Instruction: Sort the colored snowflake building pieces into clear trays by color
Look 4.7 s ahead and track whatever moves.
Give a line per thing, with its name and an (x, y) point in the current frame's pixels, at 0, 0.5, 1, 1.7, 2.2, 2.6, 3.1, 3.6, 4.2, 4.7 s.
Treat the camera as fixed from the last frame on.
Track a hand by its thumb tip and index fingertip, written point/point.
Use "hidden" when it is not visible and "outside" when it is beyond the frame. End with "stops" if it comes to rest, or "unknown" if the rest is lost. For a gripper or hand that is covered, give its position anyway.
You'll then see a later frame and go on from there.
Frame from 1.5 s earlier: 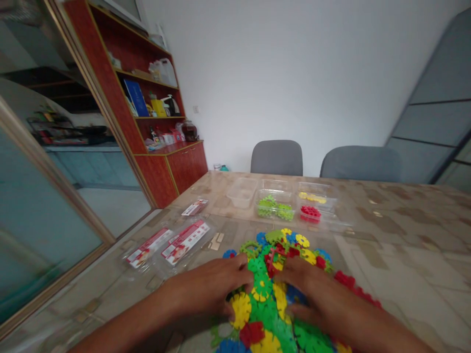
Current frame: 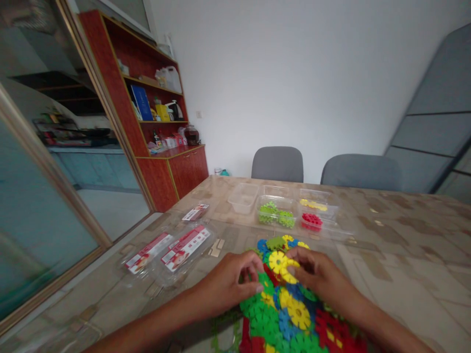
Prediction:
yellow snowflake piece with center hole: hidden hidden hidden hidden (269, 299) (283, 330) (265, 317) (247, 304) (242, 330) (229, 345)
left hand: (260, 292)/(262, 280) (257, 290)/(262, 290) (264, 328)/(277, 299) (264, 312)/(271, 300) (272, 291)/(277, 295) (285, 340)/(296, 328) outside/(307, 348) (240, 313)/(254, 304) (244, 335)/(256, 301) (236, 333)/(256, 306)

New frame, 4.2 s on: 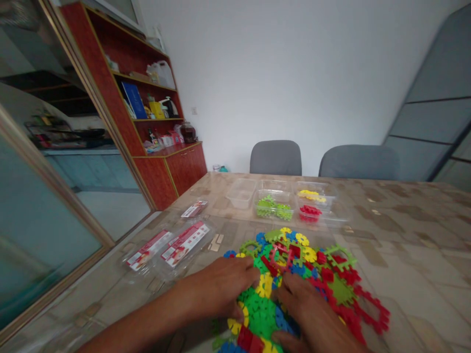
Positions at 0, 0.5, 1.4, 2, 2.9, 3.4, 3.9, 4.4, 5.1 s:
yellow snowflake piece with center hole: (239, 319) (227, 332) stops
green snowflake piece: hidden hidden (256, 237) (275, 192) stops
left hand: (244, 323)/(255, 291) (236, 321)/(255, 296) (259, 238)/(262, 231) (280, 177)/(278, 176) outside/(265, 325) (262, 346)/(274, 319) outside/(285, 350) outside/(283, 346) outside
right hand: (281, 341)/(269, 307) (279, 330)/(268, 320) (277, 322)/(276, 325) unknown

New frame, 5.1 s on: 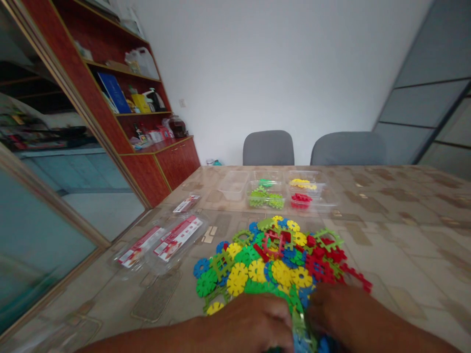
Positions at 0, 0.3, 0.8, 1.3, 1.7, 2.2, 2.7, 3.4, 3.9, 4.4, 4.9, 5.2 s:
blue snowflake pieces: hidden (292, 346) (282, 337) (281, 311) (278, 314) (277, 299) (279, 280) (267, 243) (272, 273) (261, 267) (261, 277) (261, 277)
blue snowflake piece: hidden (319, 302) (306, 292) (302, 290) (311, 285) (292, 278) (289, 274) hidden hidden hidden hidden hidden
left hand: outside outside/(301, 348) outside/(290, 347) (293, 341)/(289, 312) (289, 340)/(283, 317) (285, 319)/(282, 298) (273, 296)/(274, 285) (264, 254)/(262, 246) (273, 286)/(275, 271) (262, 275)/(264, 267) (261, 292)/(265, 273) (261, 289)/(264, 277)
right hand: (320, 331)/(323, 340) (334, 307)/(316, 295) (325, 310)/(297, 275) (311, 311)/(295, 295) (323, 302)/(301, 279) (304, 295)/(290, 282) (295, 285)/(290, 282) (303, 291)/(289, 268) (281, 277)/(280, 284) (304, 250)/(311, 260) (321, 277)/(300, 270) (313, 271)/(301, 270)

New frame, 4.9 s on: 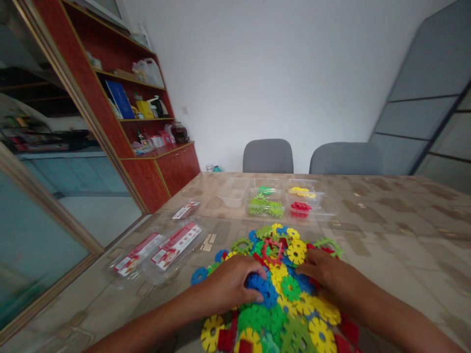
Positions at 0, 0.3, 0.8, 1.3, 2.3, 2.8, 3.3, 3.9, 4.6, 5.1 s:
blue snowflake pieces: (261, 287) (261, 288) (266, 281) (267, 273) (234, 193) stops
yellow snowflake pieces: hidden hidden hidden hidden hidden (322, 335) (322, 335) (324, 339) (311, 315) (282, 300)
yellow snowflake piece: hidden hidden hidden hidden hidden (250, 343) (250, 343) (252, 343) (251, 351) (275, 300)
left hand: (260, 303)/(264, 283) (260, 301)/(263, 288) (268, 295)/(267, 281) (275, 282)/(261, 265) (247, 206)/(250, 201) (251, 302)/(265, 285) (249, 349)/(264, 314) outside/(263, 340) outside (275, 309)/(269, 298)
right hand: (321, 289)/(300, 281) (313, 282)/(301, 281) (295, 269)/(294, 277) (286, 261)/(282, 272) (313, 254)/(310, 262) (327, 285)/(306, 278) (340, 319)/(314, 304) (348, 346)/(311, 333) (324, 314)/(317, 314) (282, 300)/(284, 304)

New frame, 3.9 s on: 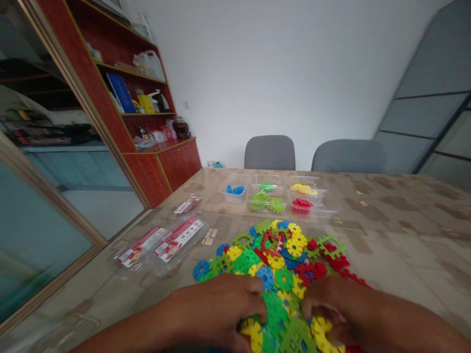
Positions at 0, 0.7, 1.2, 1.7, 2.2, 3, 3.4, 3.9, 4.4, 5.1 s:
yellow snowflake pieces: (322, 331) (310, 309) (282, 294) (311, 303) (340, 312) (319, 184) (302, 189) stops
yellow snowflake piece: (252, 333) (252, 341) (275, 294) hidden hidden hidden hidden hidden hidden hidden
red building pieces: hidden hidden hidden hidden hidden (309, 272) (309, 272) (309, 272) (307, 274) (350, 277)
left hand: outside/(263, 331) outside/(259, 347) (276, 302)/(270, 291) (265, 289)/(265, 286) (267, 312)/(270, 308) (263, 293)/(270, 294) (255, 280)/(261, 281) (261, 285)/(265, 283) (260, 283)/(262, 283) (271, 260)/(283, 237)
right hand: (347, 339)/(310, 326) (324, 308)/(316, 308) (283, 294)/(284, 298) unknown

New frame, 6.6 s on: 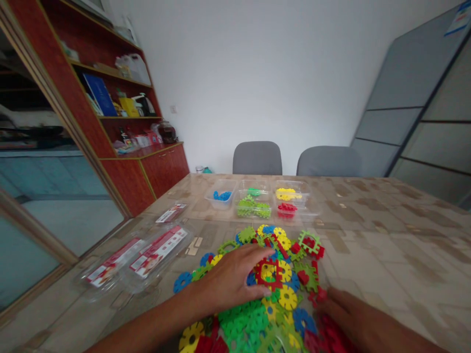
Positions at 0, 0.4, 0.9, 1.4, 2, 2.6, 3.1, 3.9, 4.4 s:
red building pieces: hidden (269, 271) (266, 273) (299, 198) (297, 208) stops
green snowflake piece: hidden hidden hidden hidden hidden (235, 312) (231, 309) (237, 306) (247, 287)
green snowflake piece: hidden hidden hidden hidden hidden hidden (262, 330) (264, 321) (264, 303)
left hand: (269, 298)/(275, 253) (254, 271)/(259, 239) (249, 259)/(255, 238) (243, 248)/(248, 234) (235, 250)/(244, 237) (227, 331)/(239, 304) (224, 316)/(236, 307) (233, 322)/(240, 301) (243, 292)/(253, 284)

